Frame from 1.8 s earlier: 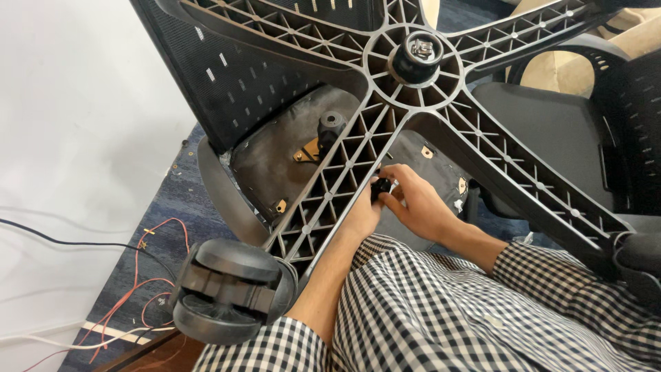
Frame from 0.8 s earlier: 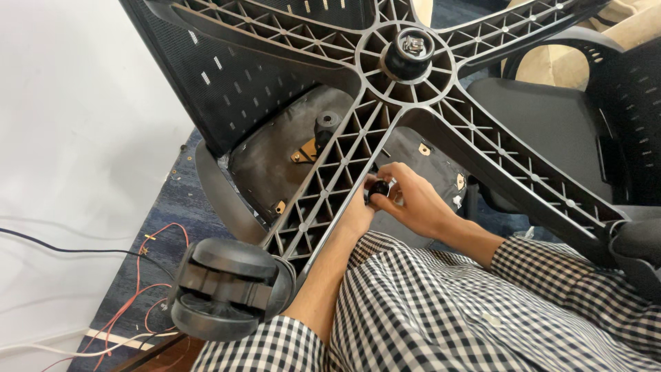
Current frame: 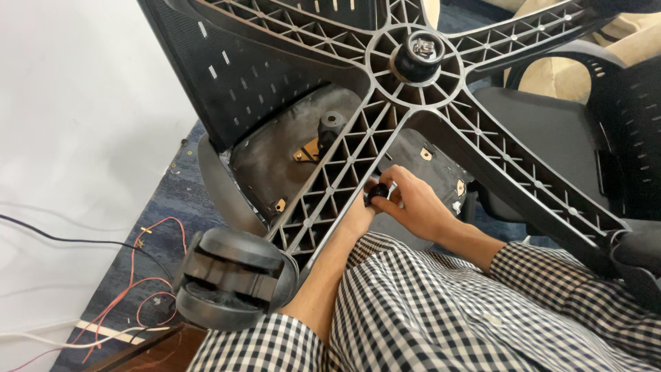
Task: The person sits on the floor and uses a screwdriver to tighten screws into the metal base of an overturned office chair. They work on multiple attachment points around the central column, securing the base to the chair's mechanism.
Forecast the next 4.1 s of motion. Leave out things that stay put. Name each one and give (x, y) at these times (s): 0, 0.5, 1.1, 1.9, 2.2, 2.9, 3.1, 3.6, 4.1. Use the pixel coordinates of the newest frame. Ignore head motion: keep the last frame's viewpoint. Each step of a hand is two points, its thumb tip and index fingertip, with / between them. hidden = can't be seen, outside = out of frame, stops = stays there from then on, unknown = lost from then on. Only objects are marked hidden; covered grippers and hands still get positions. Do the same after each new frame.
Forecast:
left hand: (384, 201)/(382, 184) (383, 200)/(382, 180) (384, 206)/(383, 186) (379, 204)/(381, 179) (382, 212)/(377, 187) (373, 187)/(377, 177) (381, 200)/(378, 186) (383, 203)/(382, 185) (376, 195)/(375, 180)
right hand: (377, 202)/(383, 183) (382, 202)/(381, 174) (379, 203)/(379, 179) (376, 205)/(377, 181) (377, 207)/(378, 183) (378, 205)/(373, 183) (374, 206)/(382, 187) (371, 210)/(374, 188) (373, 204)/(367, 181)

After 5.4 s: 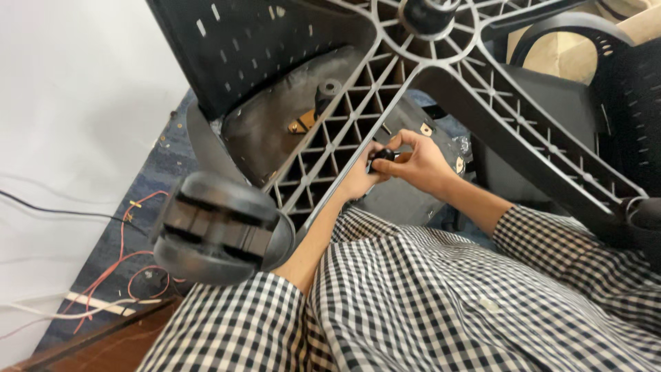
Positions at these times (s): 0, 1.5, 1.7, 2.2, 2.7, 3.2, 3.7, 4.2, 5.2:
black-handled screwdriver: (382, 156) (382, 172) (385, 170) (382, 172) (391, 178) (395, 170) (395, 166) (401, 166) (384, 171)
black office chair with five-spoke plastic base: (349, 115) (349, 115) (349, 115) (349, 115) (349, 115) (349, 115) (347, 111) (353, 112) (348, 132)
left hand: (388, 177)/(384, 156) (386, 187)/(386, 159) (388, 181)/(384, 153) (381, 183)/(374, 158) (366, 191)/(369, 169) (316, 237)/(318, 221) (297, 237)/(298, 218) (296, 231)/(300, 219) (311, 221)/(315, 215)
right hand: (379, 166)/(389, 155) (382, 184)/(390, 166) (385, 184)/(381, 165) (384, 186)/(378, 161) (389, 184)/(405, 167) (394, 181)/(396, 160) (393, 175)/(395, 157) (400, 173)/(403, 157) (384, 179)/(389, 158)

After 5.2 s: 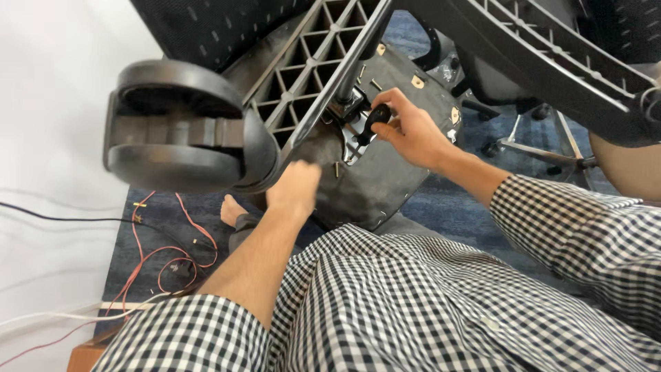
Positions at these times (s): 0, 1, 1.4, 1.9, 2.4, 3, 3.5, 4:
black-handled screwdriver: (375, 121) (374, 133) (374, 131) (377, 130) (373, 128) (369, 133) (367, 136) (370, 139)
left hand: (309, 188)/(313, 182) (376, 149)/(369, 123) (377, 149)/(370, 123) (376, 145)/(372, 120) (376, 144)/(367, 116) (375, 149)/(368, 123) stops
right hand: (376, 129)/(379, 106) (371, 147)/(373, 125) (372, 147)/(378, 125) (374, 147)/(377, 116) (374, 143)/(369, 120) (369, 147)/(374, 120) (371, 149)/(364, 124) (373, 152)/(370, 127)

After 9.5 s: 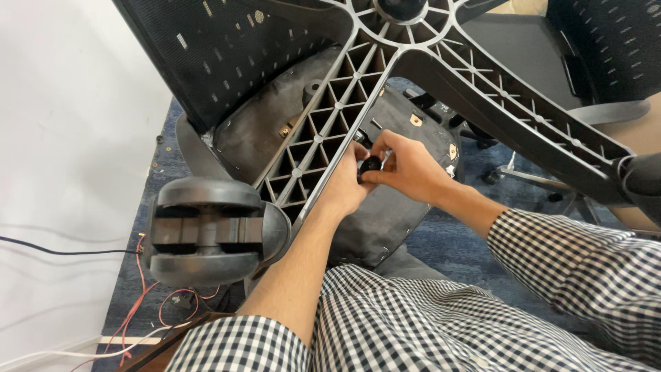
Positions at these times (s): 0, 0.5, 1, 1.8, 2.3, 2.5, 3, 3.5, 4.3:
right hand: (368, 180)/(380, 158) (367, 177)/(380, 153) (372, 182)/(374, 153) (366, 179)/(364, 156) (366, 181)/(363, 160) (367, 174)/(375, 154) (366, 181)/(376, 162) (365, 178)/(366, 153) (370, 174)/(368, 151)

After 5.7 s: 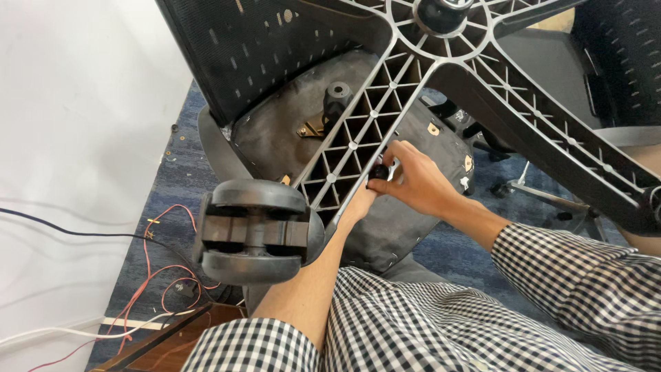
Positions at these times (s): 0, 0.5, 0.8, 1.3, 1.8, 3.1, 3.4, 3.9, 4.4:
right hand: (373, 185)/(388, 165) (376, 186)/(381, 158) (377, 188)/(388, 166) (382, 180)/(379, 156) (381, 180)/(377, 156) (377, 184)/(384, 155) (381, 182)/(383, 156) (384, 178)/(390, 156) (384, 183)/(384, 157)

